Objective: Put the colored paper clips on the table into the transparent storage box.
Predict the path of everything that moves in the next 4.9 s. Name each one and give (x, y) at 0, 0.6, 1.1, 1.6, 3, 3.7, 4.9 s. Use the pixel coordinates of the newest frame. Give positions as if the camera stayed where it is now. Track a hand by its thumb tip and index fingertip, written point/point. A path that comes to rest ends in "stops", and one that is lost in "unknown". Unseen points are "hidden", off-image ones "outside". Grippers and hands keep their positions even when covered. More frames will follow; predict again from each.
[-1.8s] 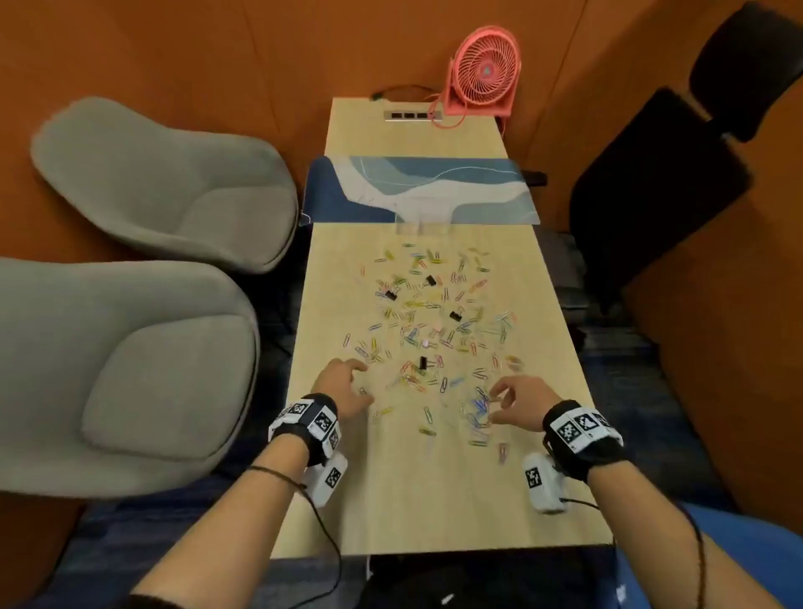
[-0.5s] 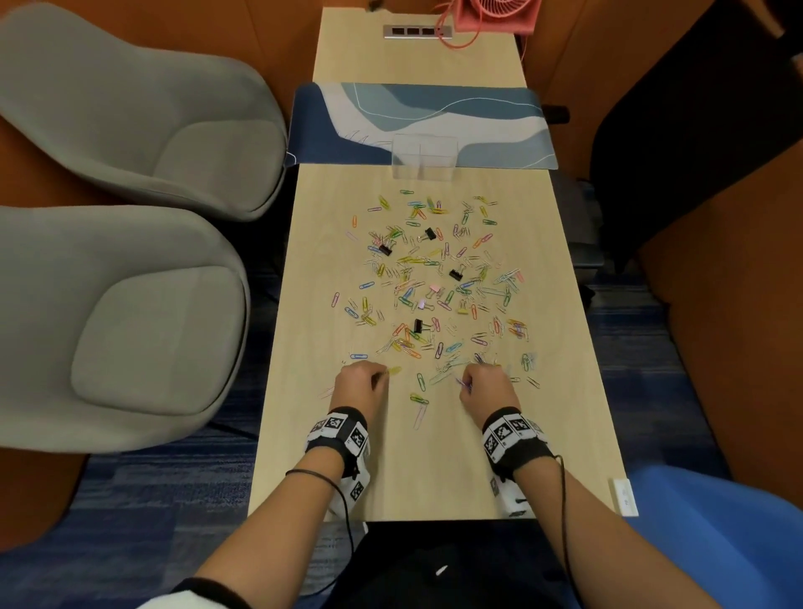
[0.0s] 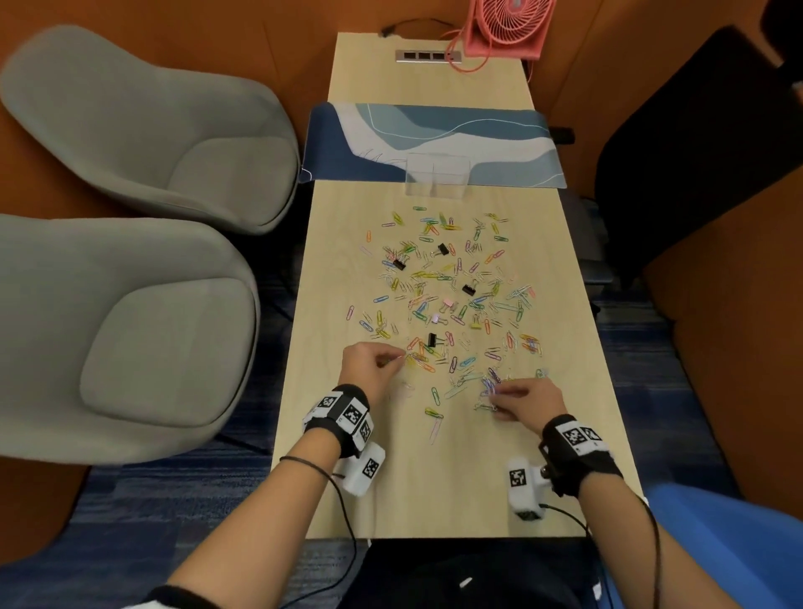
small bunch of purple and green paper clips: (491, 389) (508, 179) (511, 140) (466, 157) hidden hidden hidden
yellow paper clip: (405, 355) (455, 160) (462, 150) hidden hidden hidden hidden
small bunch of blue paper clips: hidden hidden hidden hidden (485, 387) (472, 383) (491, 284)
left hand: (403, 362)/(405, 355) (445, 165)/(444, 161) (461, 155)/(460, 151) (441, 155)/(447, 146) (386, 408)/(361, 377) (413, 388)/(413, 377) (443, 264)/(442, 257)
right hand: (491, 401)/(494, 394) (516, 178)/(508, 174) (517, 138)/(513, 136) (466, 152)/(464, 149) (477, 411)/(493, 389) (483, 386)/(473, 390) (498, 290)/(496, 281)

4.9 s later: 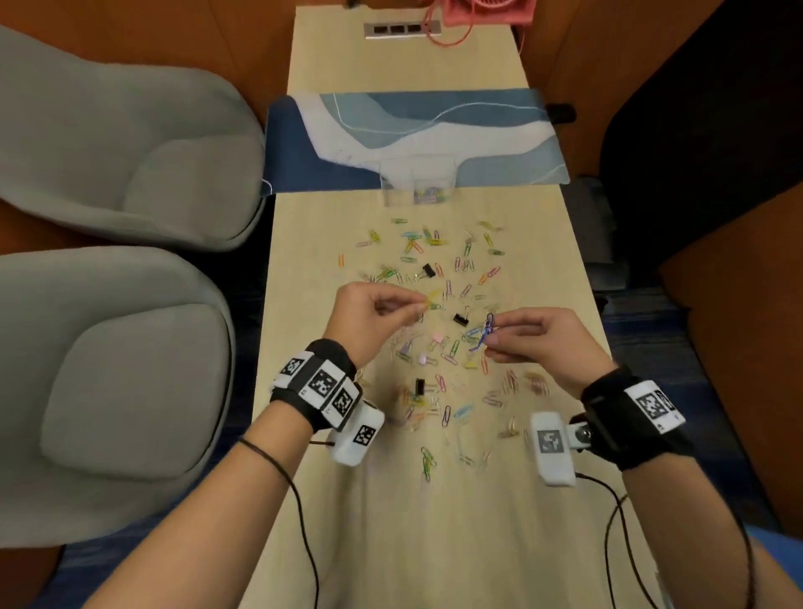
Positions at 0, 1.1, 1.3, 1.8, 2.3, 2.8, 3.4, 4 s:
small bunch of blue paper clips: (484, 331) (457, 140) (442, 154) hidden hidden hidden hidden hidden
small bunch of green paper clips: (427, 462) (427, 462) (427, 462) (427, 462) (427, 462) (429, 458) (406, 437) (400, 304)
small bunch of pale paper clips: hidden hidden hidden hidden (462, 463) (462, 463) (448, 444) (480, 346)
left hand: (423, 311)/(422, 301) (438, 159)/(438, 149) (429, 157)/(433, 152) (400, 273)/(400, 266) (395, 468)/(365, 417) (437, 477)/(432, 440) (401, 450)/(409, 434) (403, 313)/(401, 295)
right hand: (493, 343)/(491, 327) (458, 147)/(463, 139) (444, 157)/(445, 149) (459, 226)/(459, 222) (460, 484)/(472, 455) (465, 470)/(474, 431) (464, 450)/(450, 448) (483, 358)/(475, 342)

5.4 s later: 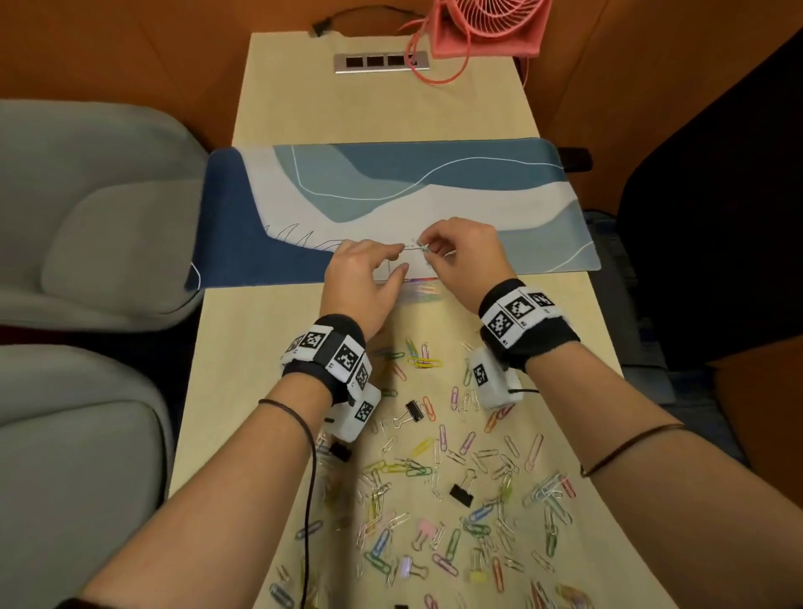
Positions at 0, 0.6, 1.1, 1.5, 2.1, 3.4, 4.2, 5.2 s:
small bunch of mixed-color paper clips: hidden hidden outside outside outside (492, 277) (424, 254) hidden
left hand: (404, 263)/(403, 248) (324, 448)/(318, 412) outside outside outside (404, 252)/(401, 248) (401, 274)/(402, 273) outside
right hand: (431, 254)/(419, 245) (493, 395)/(477, 389) outside outside outside (510, 276)/(522, 252) (429, 249)/(419, 241) outside

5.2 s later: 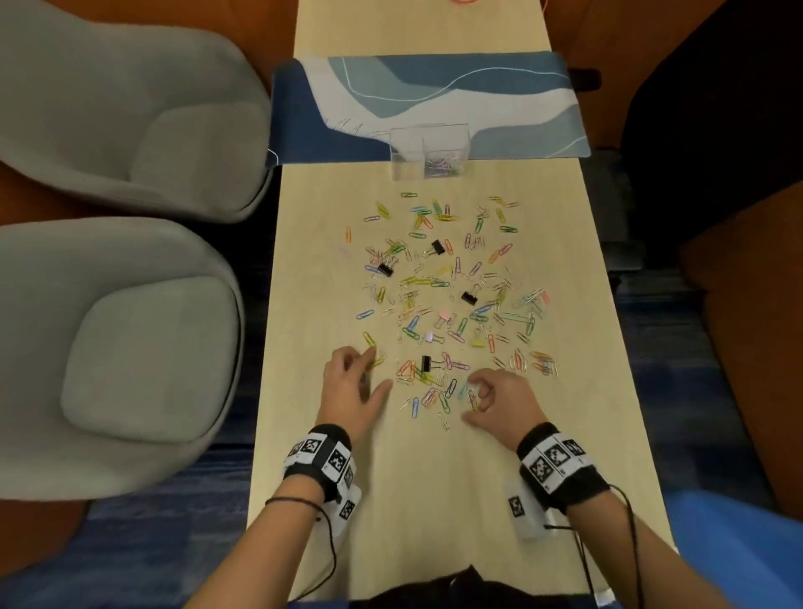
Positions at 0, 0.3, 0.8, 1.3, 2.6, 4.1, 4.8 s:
blue paper clip: hidden (450, 390) (452, 391) (483, 374) (480, 144) hidden hidden
left hand: (390, 383)/(373, 352) (430, 418)/(405, 369) (412, 394)/(414, 382) (409, 360)/(409, 355) (449, 140)/(453, 134) (425, 400)/(413, 372) (421, 421)/(418, 380)
right hand: (466, 421)/(469, 390) (442, 410)/(455, 375) (459, 396)/(451, 392) (486, 388)/(487, 366) (479, 159)/(484, 147) (554, 436)/(570, 427) (531, 387)/(536, 348)

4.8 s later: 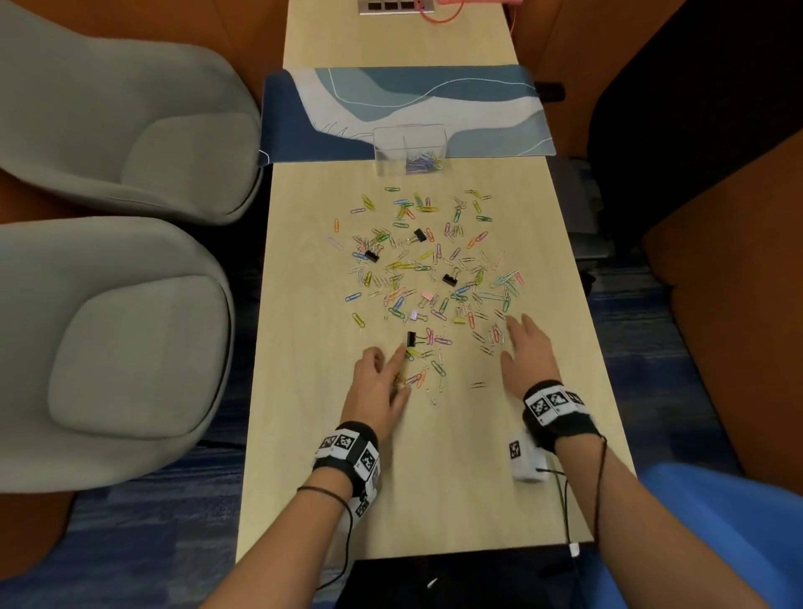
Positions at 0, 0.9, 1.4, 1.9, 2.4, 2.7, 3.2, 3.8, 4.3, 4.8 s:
left hand: (407, 389)/(404, 352) (405, 329)/(403, 323) (409, 150)/(404, 147) (426, 128)/(426, 124) (416, 139)/(415, 126) (405, 247)/(411, 237) (420, 405)/(402, 352) (423, 375)/(438, 344) (430, 367)/(435, 352) (435, 367)/(430, 372)
right hand: (508, 357)/(512, 322) (486, 333)/(485, 324) (493, 150)/(493, 136) (459, 116)/(462, 110) (423, 125)/(431, 127) (452, 214)/(457, 219) (463, 391)/(472, 363) (453, 396)/(452, 381) (465, 360)/(470, 340) (462, 407)/(460, 379)

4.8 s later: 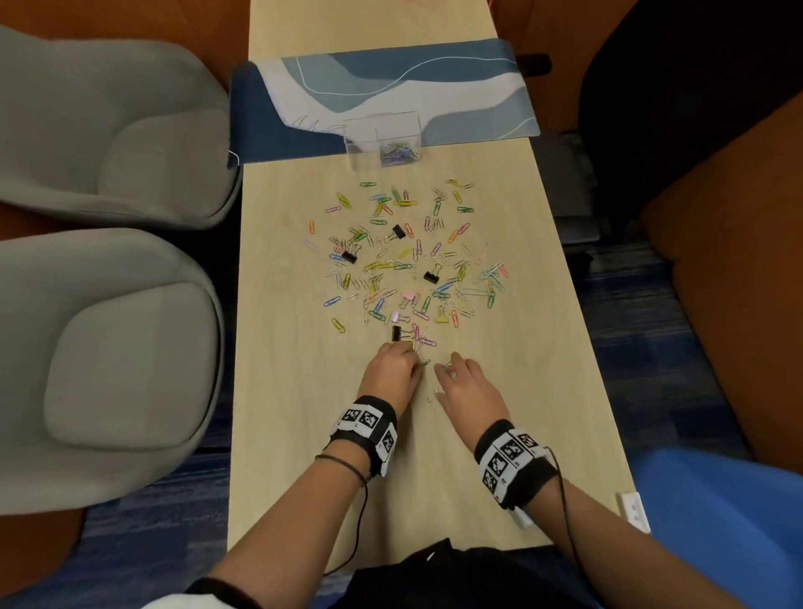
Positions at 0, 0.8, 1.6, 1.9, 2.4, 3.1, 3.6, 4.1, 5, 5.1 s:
small bunch of yellow paper clips: hidden hidden hidden hidden hidden (402, 345) (402, 345) (396, 361) (383, 392) (390, 393)
left hand: (418, 370)/(414, 375) (397, 331)/(398, 319) (372, 115)/(367, 103) (386, 118)/(397, 103) (401, 119)/(397, 115) (380, 182)/(380, 174) (399, 392)/(386, 363) (405, 361)/(411, 327) (391, 409)/(384, 363) (398, 406)/(391, 358)
right hand: (447, 409)/(445, 380) (447, 331)/(445, 320) (431, 88)/(431, 81) (414, 94)/(415, 84) (414, 111)/(411, 100) (409, 141)/(403, 139) (464, 399)/(472, 389) (450, 371)/(446, 356) (431, 422)/(423, 385) (451, 433)/(432, 397)

